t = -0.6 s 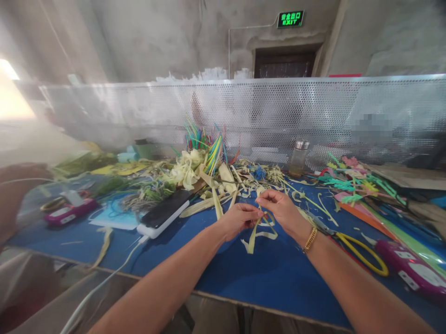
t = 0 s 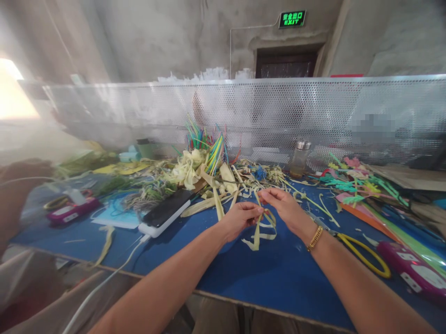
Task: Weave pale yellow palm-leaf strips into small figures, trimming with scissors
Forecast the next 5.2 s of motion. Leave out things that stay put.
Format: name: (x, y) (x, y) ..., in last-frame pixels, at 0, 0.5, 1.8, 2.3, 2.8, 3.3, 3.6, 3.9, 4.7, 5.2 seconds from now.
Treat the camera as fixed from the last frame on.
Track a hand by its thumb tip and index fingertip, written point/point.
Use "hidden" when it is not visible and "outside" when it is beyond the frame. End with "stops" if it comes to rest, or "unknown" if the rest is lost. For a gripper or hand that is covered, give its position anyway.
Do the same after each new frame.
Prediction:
pale yellow woven palm-leaf strip: (261, 218) (257, 212) (260, 214) (262, 214) (262, 213) (275, 199) (263, 205) (258, 206) (261, 209) (259, 206)
left hand: (265, 210)/(264, 216) (257, 200)/(259, 205) (262, 205)/(258, 210) (263, 206)/(259, 209) (263, 208)/(257, 207) (244, 195)/(241, 196) (257, 201)/(258, 196) (260, 203)/(260, 204) (260, 205)/(259, 208) (258, 201)/(260, 199)
right hand: (262, 195)/(259, 198) (263, 201)/(262, 202) (264, 199)/(264, 201) (259, 207)/(258, 204) (263, 203)/(262, 204) (276, 188)/(276, 189) (265, 198)/(264, 198) (261, 199)/(259, 199) (264, 197)/(262, 199) (264, 194)/(263, 199)

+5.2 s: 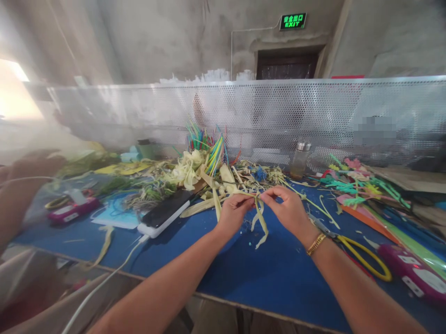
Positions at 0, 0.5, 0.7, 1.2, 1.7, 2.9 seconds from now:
pale yellow woven palm-leaf strip: (259, 207) (258, 210) (258, 210) (257, 210) (258, 206) (263, 222)
left hand: (257, 202)/(259, 200) (256, 204)/(258, 204) (257, 203)/(258, 202) (257, 204)/(259, 200) (259, 203)/(260, 201) (266, 214)/(262, 217)
right hand: (263, 196)/(263, 200) (257, 204)/(257, 205) (256, 202)/(257, 203) (255, 202)/(257, 205) (259, 195)/(256, 198) (257, 206)/(257, 206)

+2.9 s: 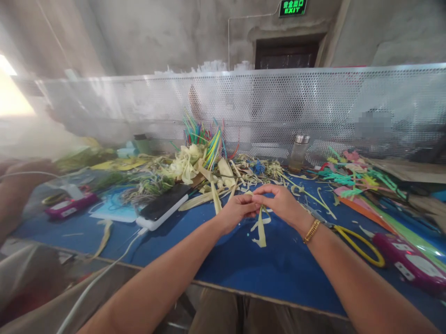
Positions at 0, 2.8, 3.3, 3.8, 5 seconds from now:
pale yellow woven palm-leaf strip: (261, 213) (255, 199) (256, 198) (252, 193) (249, 187)
left hand: (263, 206)/(259, 209) (249, 197)/(250, 192) (254, 193)/(251, 195) (250, 188)/(250, 189) (250, 185)/(252, 188)

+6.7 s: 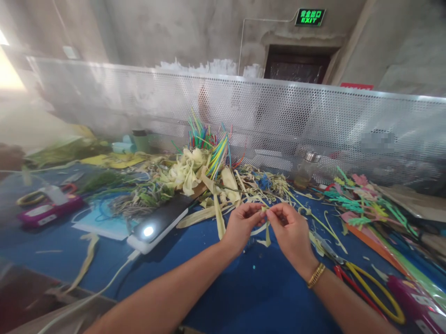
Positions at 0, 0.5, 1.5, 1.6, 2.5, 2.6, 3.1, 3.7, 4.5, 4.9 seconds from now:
left hand: (268, 213)/(265, 210) (262, 207)/(257, 213) (266, 212)/(260, 214) (265, 211)/(260, 215) (260, 208)/(256, 212) (261, 208)/(257, 213) (265, 212)/(260, 214) (270, 218)/(262, 214) (261, 209)/(257, 215) (261, 212)/(255, 218)
right hand: (269, 213)/(269, 216) (265, 216)/(263, 218) (268, 216)/(265, 216) (269, 216)/(266, 215) (264, 223)/(256, 218) (265, 222)/(258, 218) (268, 215)/(268, 216) (271, 211)/(272, 218) (269, 215)/(264, 215) (268, 222)/(260, 219)

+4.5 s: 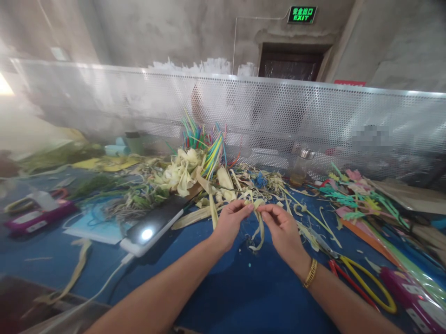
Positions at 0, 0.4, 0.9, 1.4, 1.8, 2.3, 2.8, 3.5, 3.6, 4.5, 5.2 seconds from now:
pale yellow woven palm-leaf strip: (257, 209) (257, 216) (256, 221) (257, 213) (256, 213) (254, 210) (251, 207) (254, 213) stops
left hand: (255, 207)/(252, 214) (256, 210)/(250, 217) (260, 214)/(251, 221) (265, 219)/(257, 222) (261, 218)/(257, 225) (257, 211)/(252, 215) (250, 205)/(244, 209) (260, 216)/(252, 222) (260, 215)/(254, 223) (256, 209)/(250, 214) (257, 209)/(252, 210)
right hand: (263, 213)/(258, 213) (262, 219)/(254, 218) (263, 219)/(257, 219) (263, 212)/(265, 215) (263, 212)/(267, 205) (271, 207)/(269, 204) (271, 219)/(258, 218) (261, 216)/(252, 216) (264, 211)/(256, 213) (282, 201)/(272, 202) (261, 219)/(261, 232)

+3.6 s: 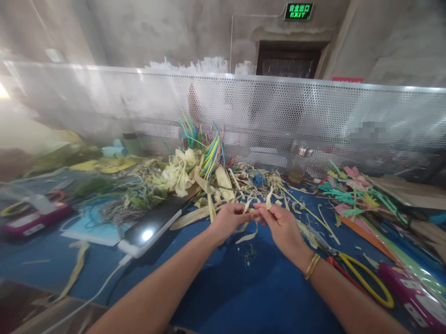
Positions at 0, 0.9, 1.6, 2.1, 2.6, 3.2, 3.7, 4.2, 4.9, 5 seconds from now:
pale yellow woven palm-leaf strip: (252, 212) (251, 212) (253, 213) (256, 214) (257, 212) (257, 216) (257, 221) (270, 242) (272, 240) (268, 226)
left hand: (258, 214)/(252, 222) (254, 208)/(248, 213) (254, 208)/(250, 209) (257, 214)/(254, 213) (258, 218)/(257, 211) (260, 219)/(257, 222) (262, 225)/(259, 227) (272, 248)/(267, 251) (273, 243)/(271, 248) (269, 229)/(265, 235)
right hand: (261, 210)/(254, 212) (280, 199)/(270, 200) (259, 218)/(259, 230) (263, 221)/(263, 231) (262, 217)/(263, 229) (259, 215)/(261, 212) (261, 214)/(260, 218) (266, 204)/(267, 209) (279, 193)/(280, 197) (277, 195)/(278, 196)

